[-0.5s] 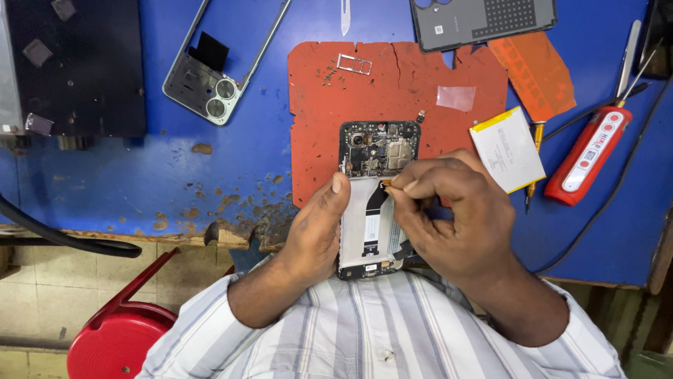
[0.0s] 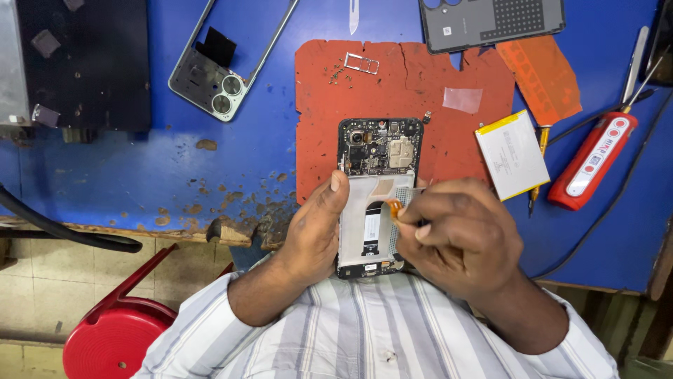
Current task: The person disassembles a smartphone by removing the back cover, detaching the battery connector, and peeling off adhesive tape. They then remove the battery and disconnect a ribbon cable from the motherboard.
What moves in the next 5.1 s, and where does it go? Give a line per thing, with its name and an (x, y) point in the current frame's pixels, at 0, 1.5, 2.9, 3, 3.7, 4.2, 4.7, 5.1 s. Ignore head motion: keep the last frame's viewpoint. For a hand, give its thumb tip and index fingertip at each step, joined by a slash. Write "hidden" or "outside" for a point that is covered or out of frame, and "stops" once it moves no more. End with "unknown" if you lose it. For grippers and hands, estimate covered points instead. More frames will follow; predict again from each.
opened smartphone with exposed motherboard: (375, 197) (344, 161) (340, 167) (341, 166) (347, 172) (346, 175) stops
black and orange ribbon cable: (373, 215) (358, 259) hidden hidden (397, 214) (396, 216) (392, 223) (389, 223)
left hand: (334, 175)/(391, 180) (294, 138)/(359, 131) (292, 138)/(347, 124) (293, 138)/(350, 126) (300, 144)/(362, 138) (302, 145)/(372, 144) stops
right hand: (391, 216)/(435, 222) (376, 321)/(386, 326) (374, 231)/(397, 232) (373, 231)/(397, 232) (372, 243)/(391, 257) (373, 247)/(390, 252) (366, 250)/(390, 265) (367, 246)/(391, 265)

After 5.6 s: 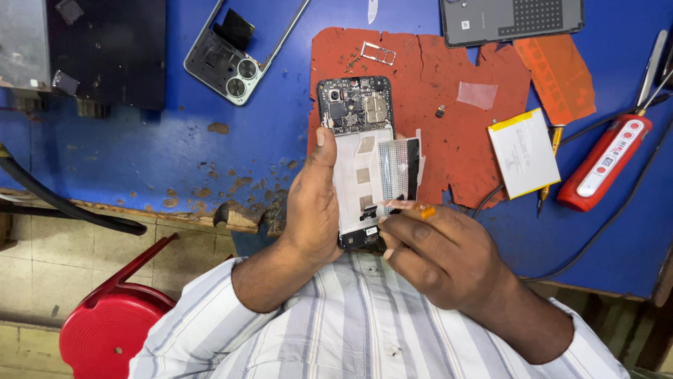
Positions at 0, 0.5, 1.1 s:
right hand: (380, 237)/(399, 246) (378, 236)/(400, 248) (386, 236)/(404, 224)

